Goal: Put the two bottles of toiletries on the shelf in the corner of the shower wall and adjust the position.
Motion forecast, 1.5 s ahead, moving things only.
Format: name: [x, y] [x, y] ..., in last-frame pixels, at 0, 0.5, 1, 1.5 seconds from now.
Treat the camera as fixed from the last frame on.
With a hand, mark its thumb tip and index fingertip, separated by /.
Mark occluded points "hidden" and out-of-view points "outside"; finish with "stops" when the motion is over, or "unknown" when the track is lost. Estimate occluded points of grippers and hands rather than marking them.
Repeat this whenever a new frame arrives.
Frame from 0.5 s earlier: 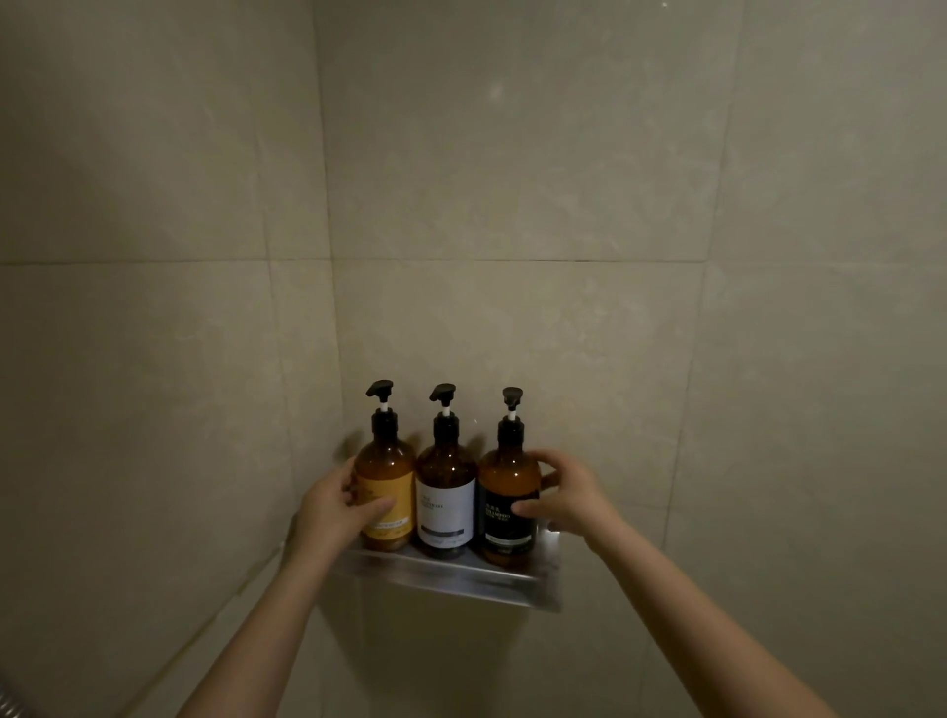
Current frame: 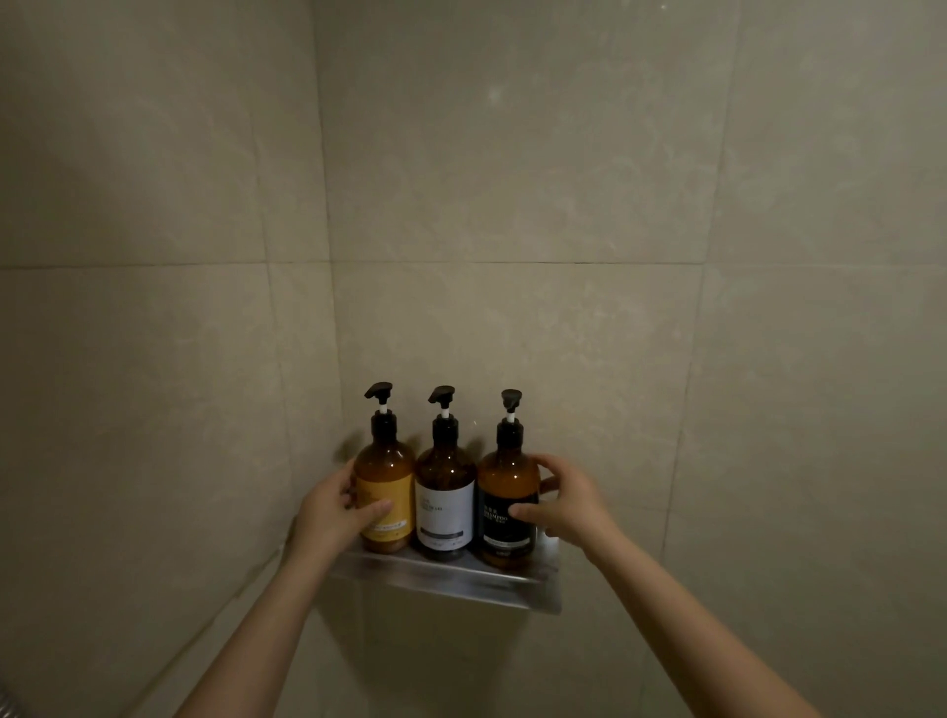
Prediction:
left hand: [389, 508]/[366, 457] [389, 528]/[361, 463] [391, 530]/[359, 473] [394, 532]/[356, 476]
right hand: [506, 510]/[526, 451] [525, 553]/[543, 486] [517, 548]/[530, 505] [519, 548]/[531, 506]

